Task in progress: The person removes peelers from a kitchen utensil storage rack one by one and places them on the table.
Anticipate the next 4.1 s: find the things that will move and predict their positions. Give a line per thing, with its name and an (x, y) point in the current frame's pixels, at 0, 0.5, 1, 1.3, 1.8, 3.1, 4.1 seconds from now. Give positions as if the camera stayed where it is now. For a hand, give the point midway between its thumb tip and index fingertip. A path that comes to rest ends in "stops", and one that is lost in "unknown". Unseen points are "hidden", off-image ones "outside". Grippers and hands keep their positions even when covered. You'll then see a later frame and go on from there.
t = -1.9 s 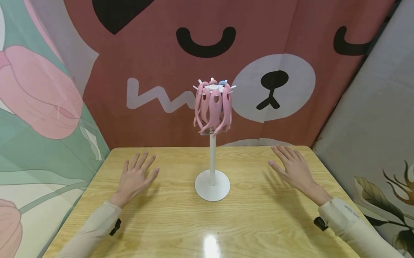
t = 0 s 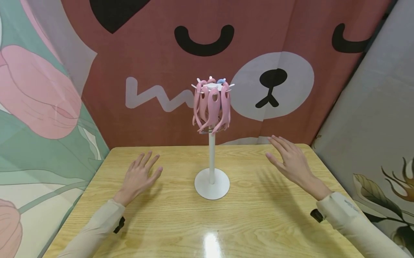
right hand: (269, 147) (268, 144) (268, 143) (267, 141) (267, 140) (261, 136) (257, 135)

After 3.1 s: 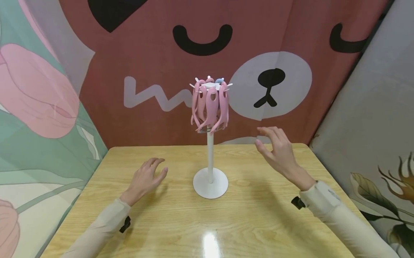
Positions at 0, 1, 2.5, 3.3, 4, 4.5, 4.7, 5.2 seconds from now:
left hand: (167, 165) (170, 166) (181, 166) (186, 163) (189, 162) (197, 162) (200, 162) (205, 161)
right hand: (259, 135) (255, 134) (249, 126) (241, 116) (230, 116) (226, 115) stops

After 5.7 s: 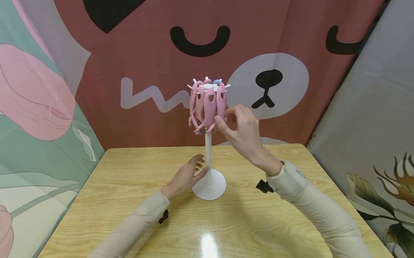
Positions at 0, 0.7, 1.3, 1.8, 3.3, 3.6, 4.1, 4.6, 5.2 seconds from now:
pink peeler: (221, 110) (221, 110) (224, 107) (226, 108) (232, 117) (235, 120) (237, 124) (238, 130) (239, 135)
right hand: (223, 118) (222, 118) (225, 115) (227, 116) (234, 123) (236, 125) (238, 128) (240, 133) (240, 138)

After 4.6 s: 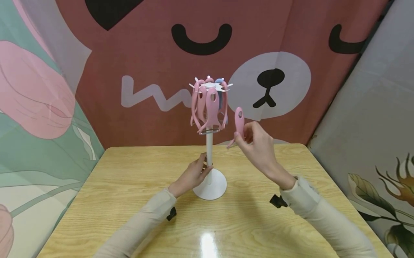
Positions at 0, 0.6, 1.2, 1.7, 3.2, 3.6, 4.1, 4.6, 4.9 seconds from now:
pink peeler: (240, 130) (241, 135) (244, 139) (245, 143) (241, 162) (241, 165) (240, 171) (239, 176) (239, 179)
right hand: (241, 133) (242, 138) (245, 142) (246, 146) (244, 166) (244, 169) (243, 175) (243, 180) (242, 182)

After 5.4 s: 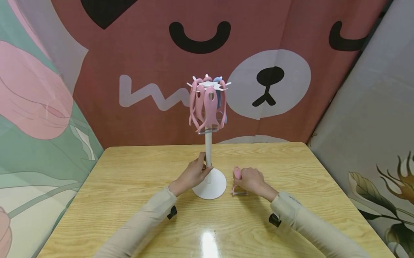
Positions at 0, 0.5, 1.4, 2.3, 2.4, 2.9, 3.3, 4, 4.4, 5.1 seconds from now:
right hand: (242, 183) (242, 185) (242, 184) (242, 177) (241, 177) (239, 175) (238, 173) (238, 170) (239, 167) (236, 164)

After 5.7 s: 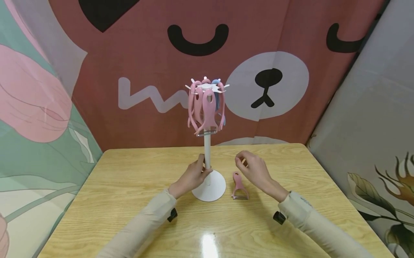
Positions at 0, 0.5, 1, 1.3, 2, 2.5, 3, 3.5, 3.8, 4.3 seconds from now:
right hand: (237, 160) (238, 153) (240, 146) (243, 141) (241, 135) (238, 134) (237, 131) (238, 127) (236, 124) (232, 115)

